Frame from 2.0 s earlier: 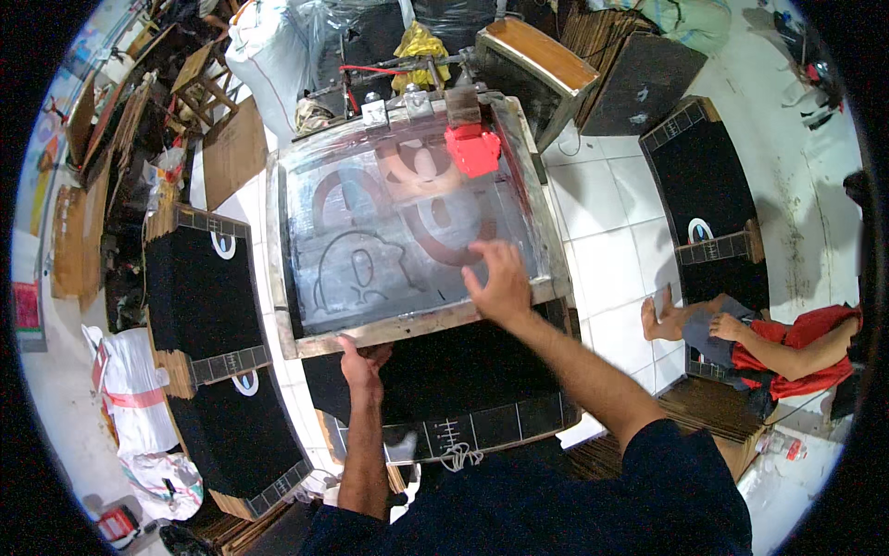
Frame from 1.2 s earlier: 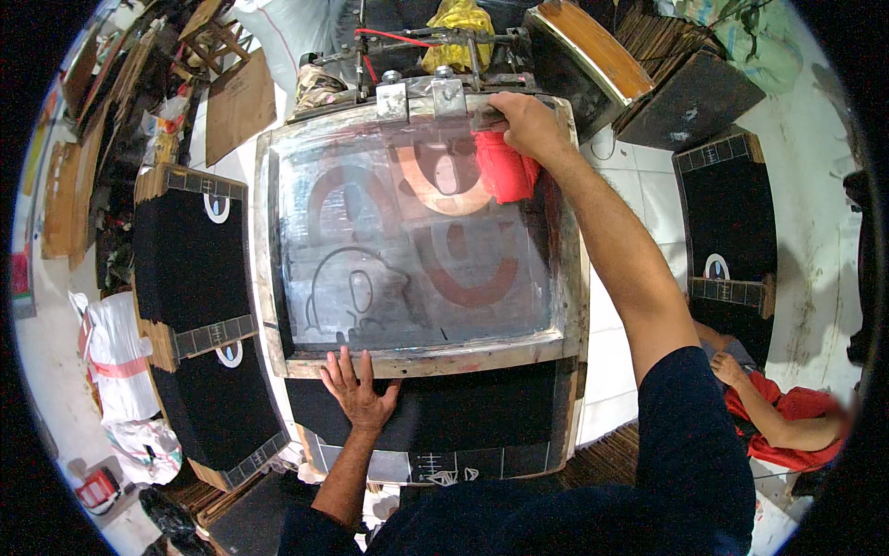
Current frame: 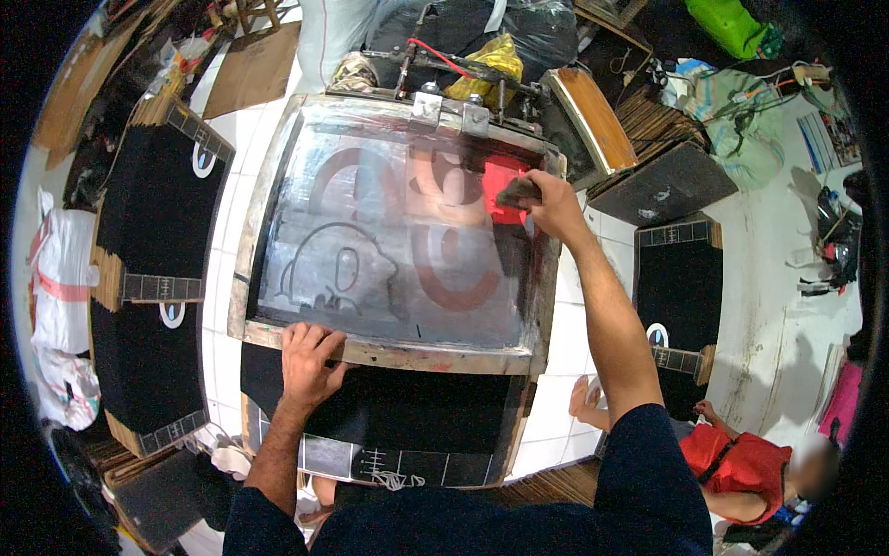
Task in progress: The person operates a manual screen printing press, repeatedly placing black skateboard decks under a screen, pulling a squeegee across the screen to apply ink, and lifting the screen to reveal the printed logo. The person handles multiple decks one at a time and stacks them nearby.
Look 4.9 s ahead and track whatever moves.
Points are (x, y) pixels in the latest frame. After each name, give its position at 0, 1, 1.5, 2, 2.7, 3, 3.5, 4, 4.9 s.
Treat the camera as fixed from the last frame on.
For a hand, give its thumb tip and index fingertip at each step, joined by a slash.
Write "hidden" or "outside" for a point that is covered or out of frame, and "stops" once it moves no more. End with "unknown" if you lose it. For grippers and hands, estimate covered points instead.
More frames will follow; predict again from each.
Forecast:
wooden screen printing frame: (400, 234) (383, 206) (472, 30) (476, 26) (456, 12) (458, 11) (448, 32) (450, 6) (447, 76)
small wooden squeegee: (517, 193) (530, 133) hidden hidden hidden hidden hidden hidden hidden
board with black printed fabric: hidden hidden (276, 370) (267, 379) (83, 458) (137, 413) (348, 382) (378, 394) (415, 404)
left hand: (342, 361)/(342, 336) (337, 331)/(293, 285) (298, 420)/(300, 422) (274, 422)/(276, 424) unknown
right hand: (525, 200)/(525, 180) (500, 305)/(528, 269) outside/(670, 28) outside/(672, 19) outside outside outside outside (611, 32)/(614, 57)

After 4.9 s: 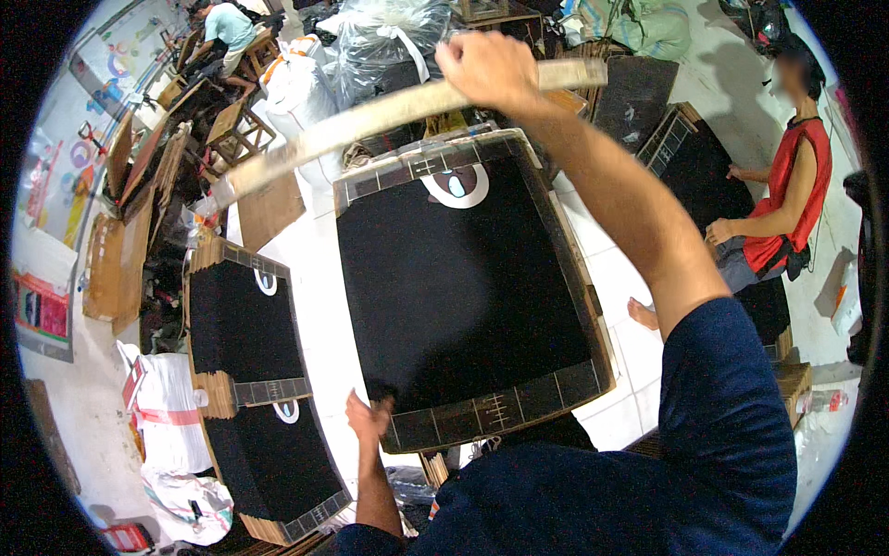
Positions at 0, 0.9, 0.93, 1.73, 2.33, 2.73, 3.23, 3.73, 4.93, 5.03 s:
wooden screen printing frame: (403, 118) (445, 238) (445, 238) (445, 238) (450, 231) (449, 233) (439, 197) (385, 98) (423, 85) (422, 83)
small wooden squeegee: hidden (481, 153) (481, 151) (487, 161) (494, 171) (475, 144) (474, 109) hidden hidden hidden
board with black printed fabric: hidden hidden hidden hidden hidden hidden hidden hidden (233, 420) (220, 437)
left hand: (388, 397)/(354, 389) (451, 344)/(415, 318) (449, 345)/(415, 319) (446, 349)/(413, 321) (430, 334)/(417, 315) (429, 335)/(416, 317) (404, 272)/(364, 246) (397, 437)/(402, 441) (193, 544)/(201, 548) outside
right hand: (441, 56)/(458, 60) (488, 151)/(476, 135) (489, 152)/(478, 140) (497, 162)/(491, 156) (502, 174)/(492, 162) (480, 147)/(470, 129) (495, 185)/(502, 159) (465, 9)/(481, 10) outside outside

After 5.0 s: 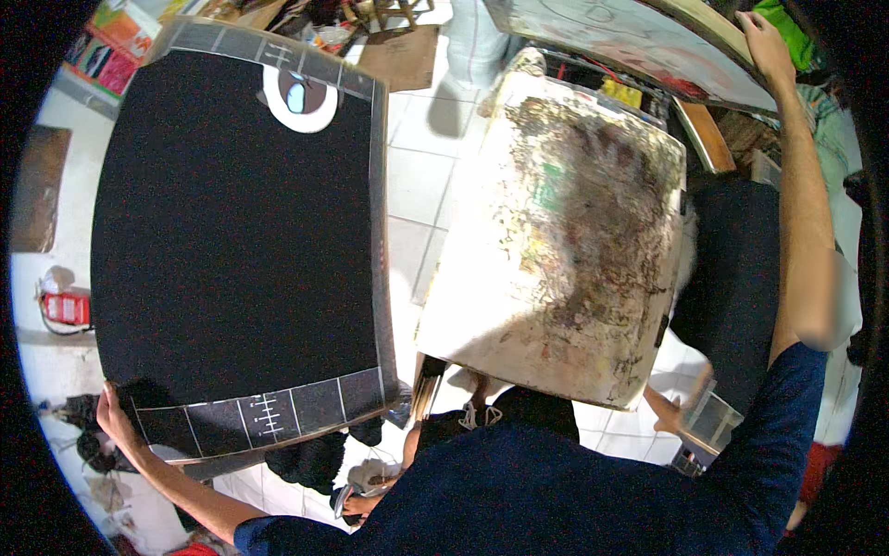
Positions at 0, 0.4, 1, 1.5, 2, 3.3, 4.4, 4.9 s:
wooden screen printing frame: (639, 49) (636, 46) (597, 40) (597, 40) (625, 63) (574, 188) stops
small wooden squeegee: hidden hidden hidden hidden hidden (644, 138) (653, 159) (650, 133)
board with black printed fabric: (243, 243) (408, 242) (578, 254) (589, 244) (608, 249) stops
left hand: (108, 377)/(121, 382) (263, 362)/(275, 374) (426, 318)/(403, 313) (427, 303)/(395, 293) (452, 277)/(415, 255) (524, 281)/(513, 236) (522, 267)/(520, 240) (522, 267)/(522, 241)
right hand: (740, 14)/(742, 15) (739, 21)/(743, 31) (739, 21)/(740, 30) (736, 4)/(739, 16) (729, 63)/(725, 69) (653, 148)/(650, 132) (658, 168)/(656, 153) (651, 137)/(655, 115)

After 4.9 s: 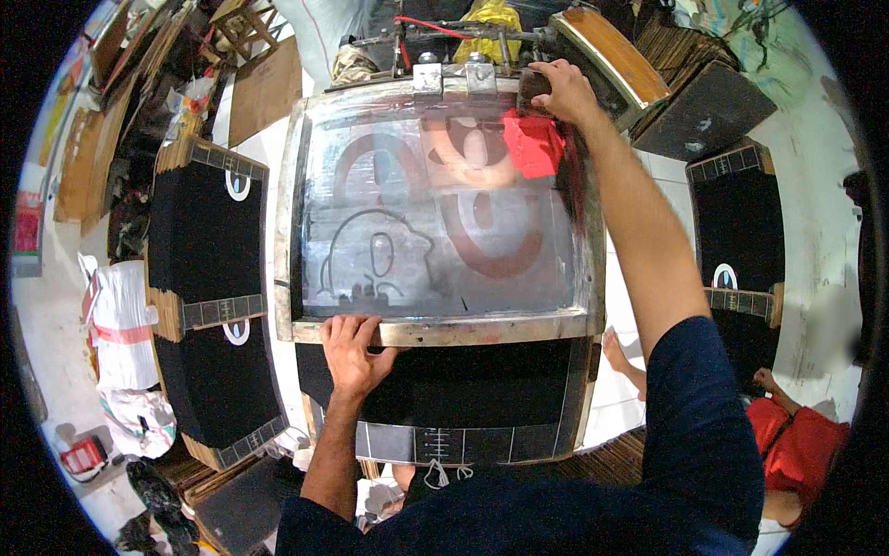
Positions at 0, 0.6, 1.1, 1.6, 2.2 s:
wooden screen printing frame: (442, 215) (421, 141) outside outside outside
small wooden squeegee: (533, 95) (524, 60) hidden hidden hidden
board with black printed fabric: hidden hidden hidden (355, 345) (193, 382)
left hand: (391, 345)/(378, 320) (258, 279)/(201, 251) (367, 416)/(370, 421) (357, 413)/(355, 410) (152, 483)/(151, 479)
right hand: (537, 100)/(535, 67) (591, 128)/(620, 90) unknown

